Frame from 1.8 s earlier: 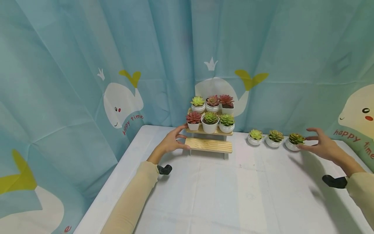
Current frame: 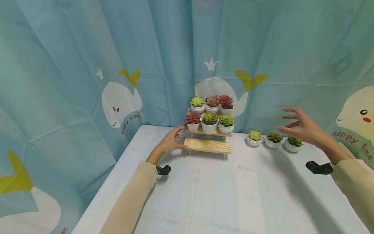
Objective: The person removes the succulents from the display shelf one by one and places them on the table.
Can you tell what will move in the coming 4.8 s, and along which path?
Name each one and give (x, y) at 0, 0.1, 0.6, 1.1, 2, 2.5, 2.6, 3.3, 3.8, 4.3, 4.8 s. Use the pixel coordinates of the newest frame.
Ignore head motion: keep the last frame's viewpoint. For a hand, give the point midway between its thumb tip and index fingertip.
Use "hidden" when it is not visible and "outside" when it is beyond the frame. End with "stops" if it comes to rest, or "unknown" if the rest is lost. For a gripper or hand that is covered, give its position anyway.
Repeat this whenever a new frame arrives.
right hand: (281, 119) (278, 118) (264, 118) (251, 119) (232, 123) (229, 124) stops

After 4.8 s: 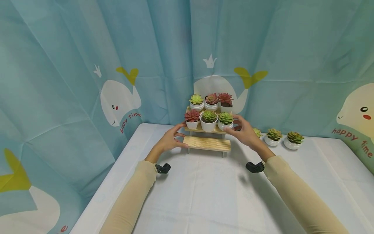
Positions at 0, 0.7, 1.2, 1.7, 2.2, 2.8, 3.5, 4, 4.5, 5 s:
green succulent in small ribbed white pot: (226, 122) (225, 121) (231, 123) (242, 127) (255, 133) (258, 139) (257, 149) stops
right hand: (228, 122) (228, 122) (232, 124) (243, 128) (256, 133) (262, 142) (258, 149) (257, 152) stops

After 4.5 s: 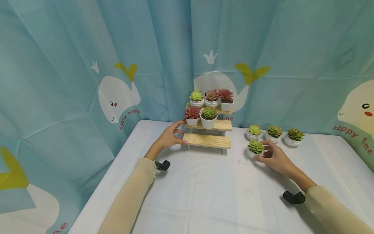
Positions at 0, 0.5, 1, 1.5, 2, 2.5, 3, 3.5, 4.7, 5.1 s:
right hand: (257, 150) (258, 150) (258, 150) (258, 150) (259, 148) (261, 146) (266, 139) (263, 132) (240, 118) (229, 117)

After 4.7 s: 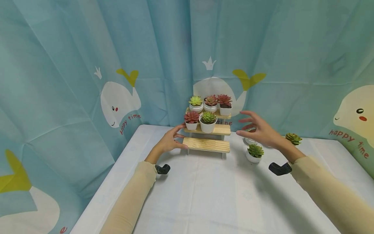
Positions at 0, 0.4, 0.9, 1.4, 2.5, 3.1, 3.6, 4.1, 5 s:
green succulent in wide-rimmed white pot: (208, 122) (208, 122) (208, 122) (208, 122) (208, 122) (208, 122) (210, 123) (214, 123) (230, 124)
right hand: (239, 122) (228, 121) (217, 121) (211, 119) (209, 119) (210, 119) (211, 120) (216, 121) (232, 123)

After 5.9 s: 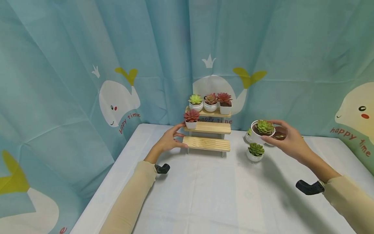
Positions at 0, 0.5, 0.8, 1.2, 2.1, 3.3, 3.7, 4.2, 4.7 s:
green succulent in wide-rimmed white pot: (262, 131) (280, 137) (282, 140) (282, 148) (281, 154) stops
right hand: (266, 130) (284, 136) (287, 141) (287, 148) (286, 153) (286, 153) (286, 153) (285, 152) (289, 149)

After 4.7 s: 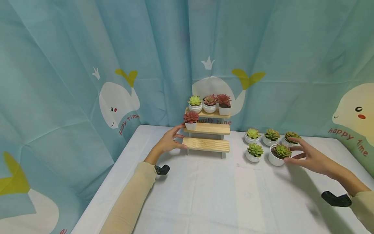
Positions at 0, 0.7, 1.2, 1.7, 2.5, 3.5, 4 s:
right hand: (288, 149) (291, 135) (285, 127) (276, 123) (246, 121) (212, 120) (200, 120)

